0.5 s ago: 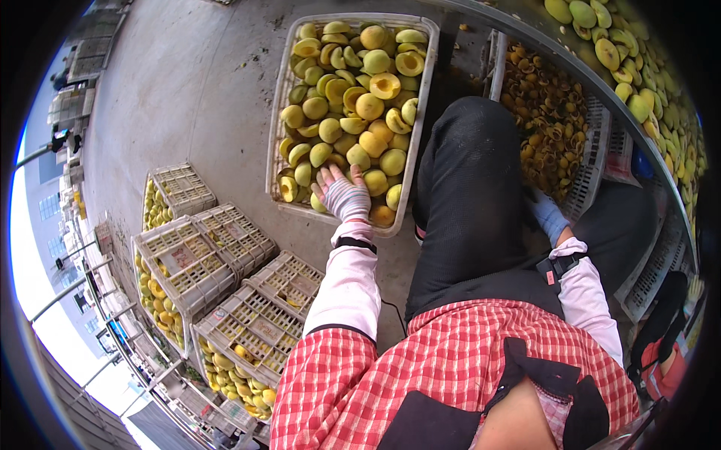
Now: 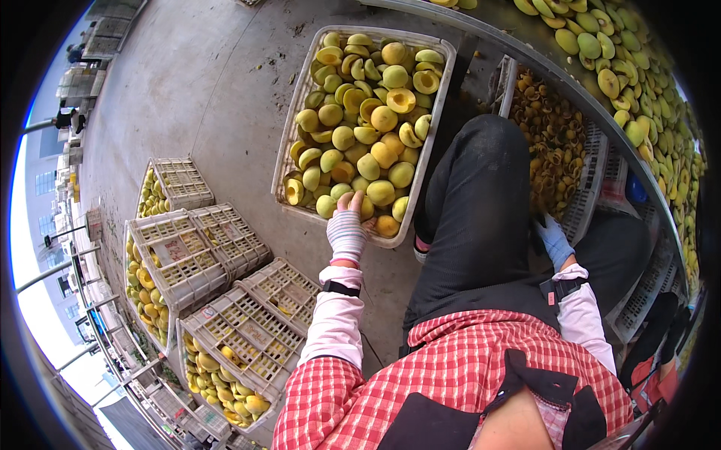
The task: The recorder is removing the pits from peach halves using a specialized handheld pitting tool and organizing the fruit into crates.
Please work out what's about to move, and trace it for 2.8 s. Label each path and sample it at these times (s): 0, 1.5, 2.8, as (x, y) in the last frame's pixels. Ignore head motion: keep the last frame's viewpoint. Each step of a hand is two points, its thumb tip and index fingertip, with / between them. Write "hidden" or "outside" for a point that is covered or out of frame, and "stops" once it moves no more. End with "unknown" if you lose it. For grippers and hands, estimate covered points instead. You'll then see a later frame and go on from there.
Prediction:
left hand: (375, 215)/(358, 192) (400, 161)/(380, 136) (581, 58)/(579, 25)

